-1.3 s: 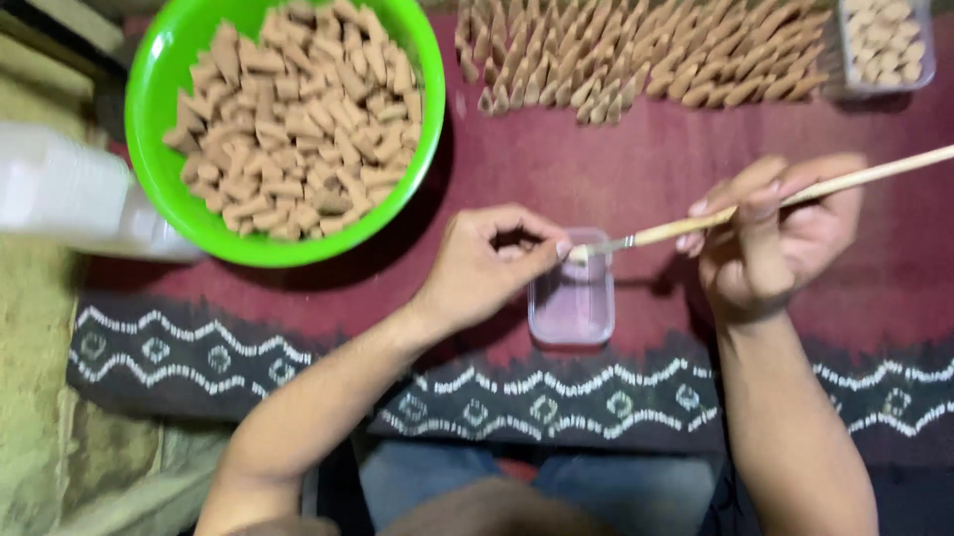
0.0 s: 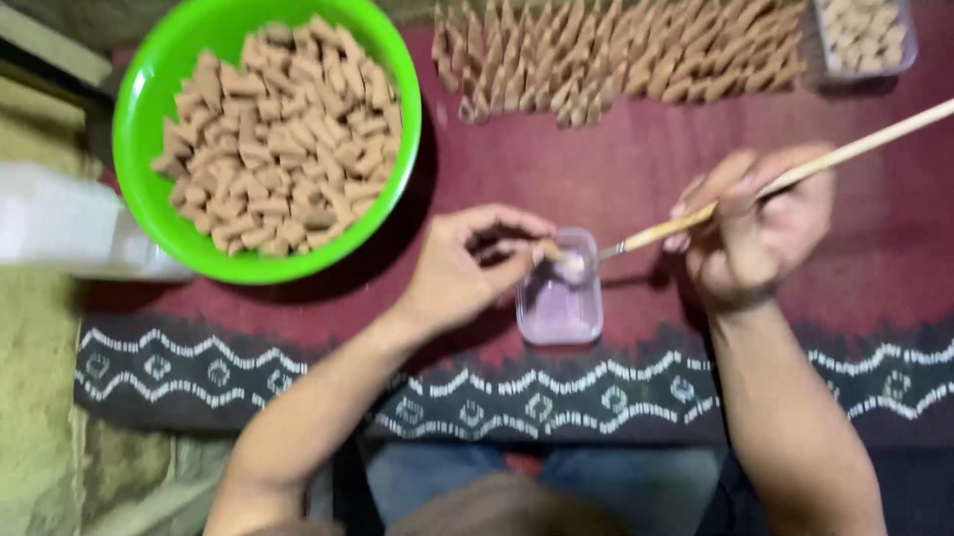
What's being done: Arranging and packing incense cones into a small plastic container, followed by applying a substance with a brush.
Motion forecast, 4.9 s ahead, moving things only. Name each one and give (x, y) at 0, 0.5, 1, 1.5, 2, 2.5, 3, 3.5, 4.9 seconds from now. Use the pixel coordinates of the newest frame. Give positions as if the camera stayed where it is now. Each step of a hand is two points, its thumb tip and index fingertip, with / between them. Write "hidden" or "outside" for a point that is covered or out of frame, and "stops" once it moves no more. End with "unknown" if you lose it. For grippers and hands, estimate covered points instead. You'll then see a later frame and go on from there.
left hand: (545, 245)/(551, 226) (547, 239)/(553, 228) (553, 241)/(549, 232) (551, 235)/(546, 233) (550, 237)/(546, 233) (551, 239)/(548, 238) (551, 233)/(545, 240) (550, 230)/(540, 235) (550, 233)/(540, 246)
right hand: (736, 171)/(753, 175) (738, 170)/(754, 174) (727, 194)/(749, 192) (724, 195)/(746, 193) (732, 190)/(751, 189) (737, 190)/(753, 189) (731, 199)/(748, 196) (729, 199)/(750, 197) (720, 198)/(741, 195)

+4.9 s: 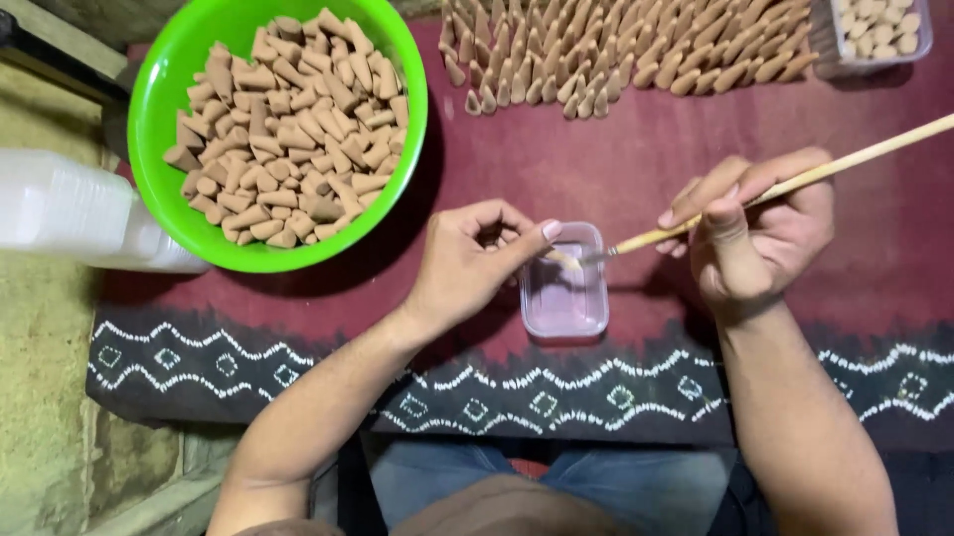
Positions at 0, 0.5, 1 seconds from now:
long wooden paintbrush: (766, 195) (782, 184) (771, 177)
left hand: (552, 232)/(542, 245) (548, 231)/(548, 233) (550, 235)/(554, 221)
right hand: (720, 195)/(741, 192) (749, 174)/(762, 177) (752, 163)/(764, 168)

